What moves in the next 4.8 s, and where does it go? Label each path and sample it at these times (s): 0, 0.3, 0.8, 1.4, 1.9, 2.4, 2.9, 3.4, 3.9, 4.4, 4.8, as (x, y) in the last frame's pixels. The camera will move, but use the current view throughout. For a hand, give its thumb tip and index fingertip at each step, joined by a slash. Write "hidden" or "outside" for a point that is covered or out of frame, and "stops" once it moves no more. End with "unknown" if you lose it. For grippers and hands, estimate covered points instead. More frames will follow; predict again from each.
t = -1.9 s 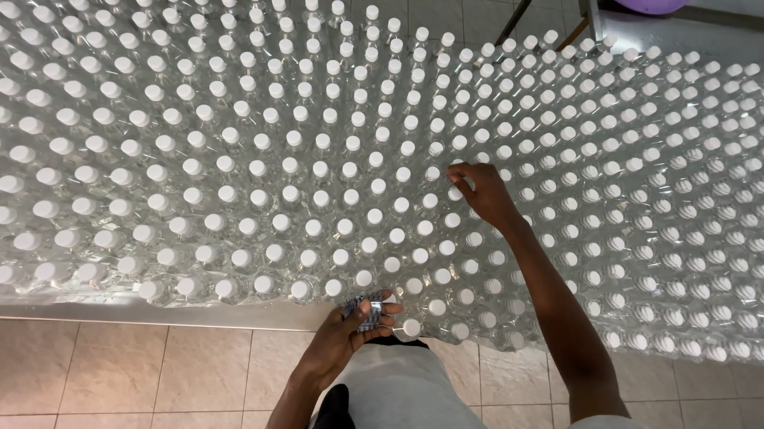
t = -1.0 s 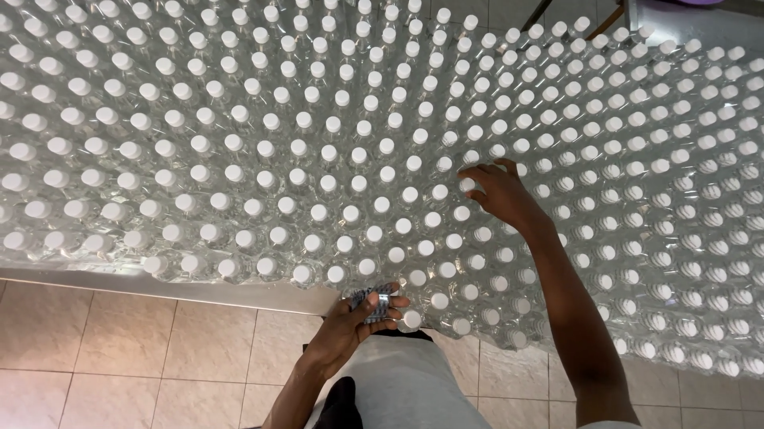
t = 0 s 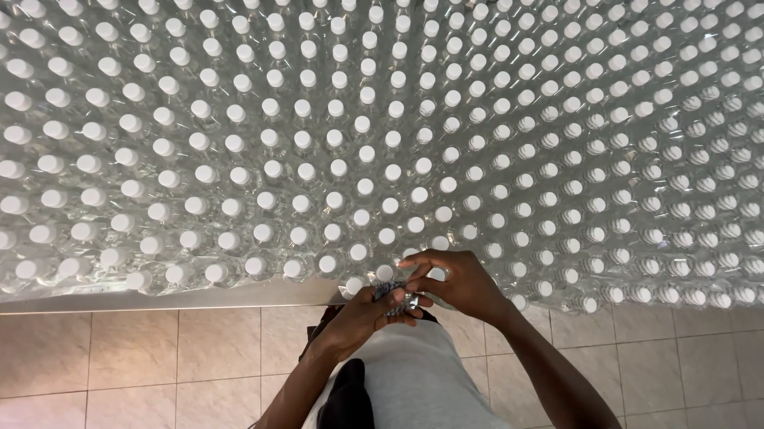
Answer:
bundle of printed plastic cap seals: (394, 294) (381, 290) (374, 286) (375, 283) (384, 281) (382, 293) (364, 293) (364, 291) (369, 289) (384, 283) (396, 290)
left hand: (402, 290)/(423, 291) (386, 283)/(407, 275) (378, 278)/(398, 269) (379, 274)/(399, 267) (388, 272)/(408, 273) (394, 282)/(412, 293) (368, 283)/(389, 273) (366, 282)/(389, 270) (375, 280)/(394, 269) (390, 276)/(413, 274) (408, 285)/(427, 288)
right hand: (409, 283)/(401, 265) (439, 207)/(436, 193) (453, 185)/(447, 180) (446, 196)/(452, 189) (412, 276)/(407, 247) (401, 280)/(389, 254) (419, 161)/(411, 148) (428, 172)/(428, 170) (432, 175)/(433, 171) (413, 271)/(411, 245) (415, 286)/(413, 267)

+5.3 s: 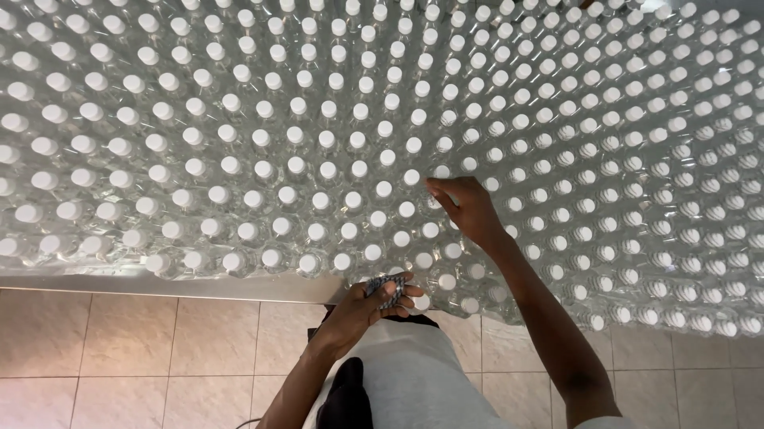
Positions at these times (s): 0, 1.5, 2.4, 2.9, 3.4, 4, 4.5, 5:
bundle of printed plastic cap seals: (386, 291) (395, 284) (384, 290) (385, 290) (383, 287) (381, 287) (387, 291) (376, 318)
left hand: (395, 282)/(411, 275) (403, 278)/(423, 282) (394, 281)/(411, 277) (394, 281)/(413, 276) (389, 279)/(408, 274) (388, 278)/(407, 274) (389, 286)/(410, 289) (389, 315)/(405, 332)
right hand: (434, 191)/(425, 180) (404, 296)/(404, 269) (458, 216)/(450, 209) (469, 214)/(459, 207) (467, 226)/(464, 215) (453, 230)/(451, 213) (408, 296)/(410, 267) (398, 326)/(398, 301)

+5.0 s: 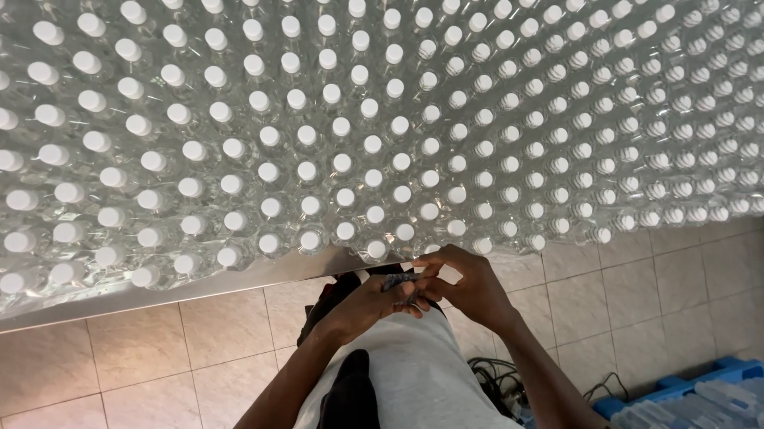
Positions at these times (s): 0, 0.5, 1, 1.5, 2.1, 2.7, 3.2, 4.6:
bundle of printed plastic cap seals: (401, 285) (391, 282) (409, 285) (421, 290) (427, 294) (410, 303) (403, 316) (385, 309)
left hand: (415, 279)/(433, 292) (398, 275)/(419, 268) (416, 277)/(431, 266) (428, 282)/(438, 268) (434, 287)/(443, 271) (416, 295)/(434, 282) (413, 309)/(432, 305) (391, 301)/(408, 284)
right hand: (422, 286)/(417, 262) (463, 205)/(459, 189) (462, 212)/(459, 195) (462, 207)/(466, 198) (462, 204)/(469, 200) (451, 269)/(450, 250) (424, 297)/(417, 271) (439, 193)/(437, 178)

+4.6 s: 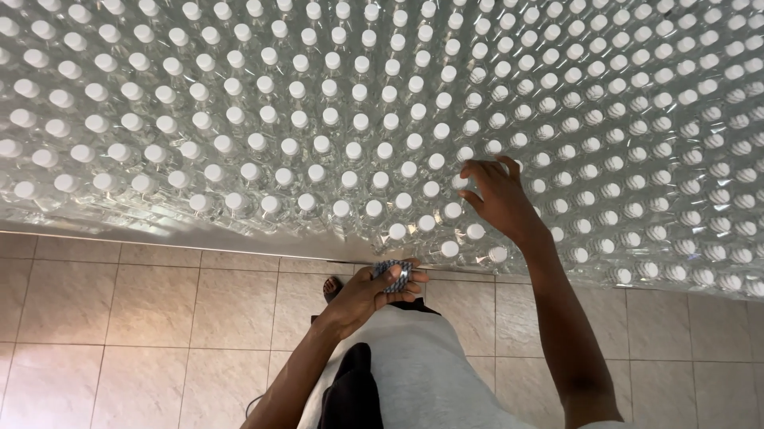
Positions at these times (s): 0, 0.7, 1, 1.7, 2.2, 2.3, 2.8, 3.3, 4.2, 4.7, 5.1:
bundle of printed plastic cap seals: (393, 276) (415, 284) (406, 281) (407, 284) (403, 280) (406, 278) (407, 283) (395, 276) (390, 277) (383, 278) (381, 278)
left hand: (400, 265)/(419, 262) (427, 275)/(443, 289) (416, 271)/(433, 276) (416, 275)/(432, 274) (413, 271)/(430, 271) (412, 267)/(431, 268) (415, 278)/(432, 285) (404, 266)/(422, 267) (397, 267)/(415, 265) (390, 270)/(409, 268) (386, 269)/(406, 270)
right hand: (464, 193)/(465, 179) (433, 279)/(430, 256) (471, 232)/(469, 219) (474, 240)/(483, 237) (471, 240)/(479, 230) (470, 242)/(478, 227) (421, 282)/(420, 263) (451, 211)/(448, 190) (457, 220)/(461, 216) stops

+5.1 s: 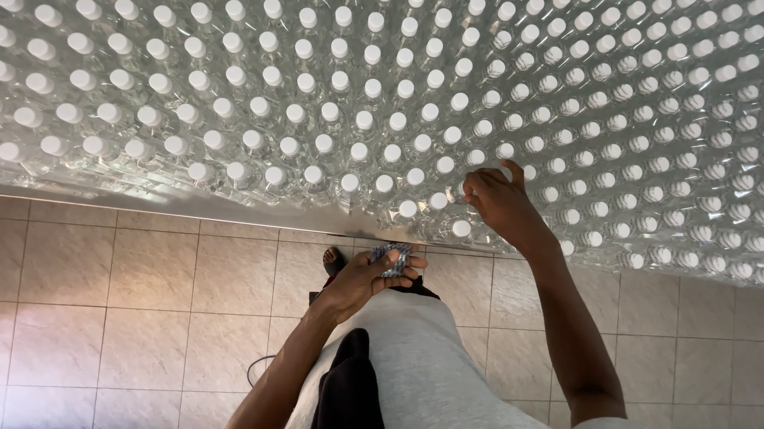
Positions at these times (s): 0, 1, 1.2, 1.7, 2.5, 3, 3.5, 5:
bundle of printed plastic cap seals: (390, 260) (414, 275) (418, 279) (410, 265) (410, 258) (411, 258) (421, 265) (406, 253)
left hand: (397, 252)/(417, 252) (425, 270)/(441, 277) (432, 279)/(446, 289) (422, 258)/(437, 257) (420, 251)/(435, 248) (420, 249)/(435, 248) (431, 261)/(447, 264) (412, 242)/(428, 239)
right hand: (466, 200)/(472, 196) (424, 277)/(427, 253) (436, 281)/(438, 260) (464, 218)/(460, 209) (459, 236)/(467, 227) (456, 238)/(454, 216) (432, 275)/(431, 245) (443, 213)/(443, 199)

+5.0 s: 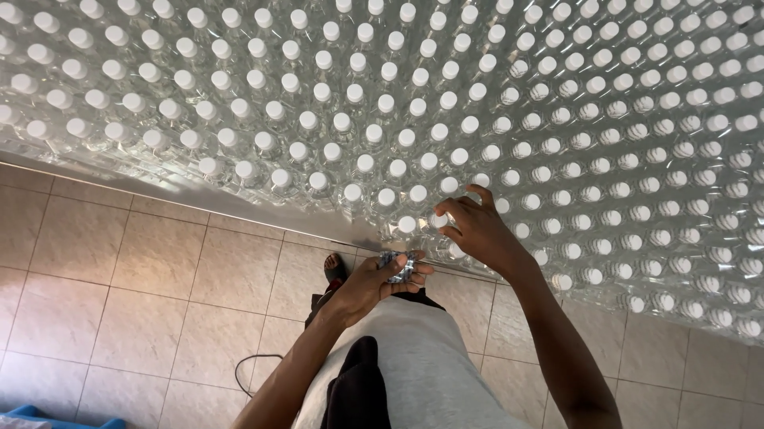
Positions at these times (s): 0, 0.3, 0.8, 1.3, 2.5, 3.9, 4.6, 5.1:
bundle of printed plastic cap seals: (399, 267) (406, 266) (411, 265) (353, 225) (374, 216) (371, 206) (373, 201) (388, 198)
left hand: (405, 256)/(422, 255) (414, 254)/(431, 252) (426, 263)/(440, 273) (362, 220)/(387, 222) (385, 205)/(406, 213) (379, 197)/(402, 203) (382, 193)/(405, 200) (394, 187)/(415, 200)
right hand: (442, 231)/(442, 218) (440, 233)/(440, 214) (423, 271)/(422, 252) (447, 177)/(450, 164) (445, 202)/(450, 185) (464, 155)/(459, 151) (459, 170)/(466, 163) (397, 207)/(405, 177)

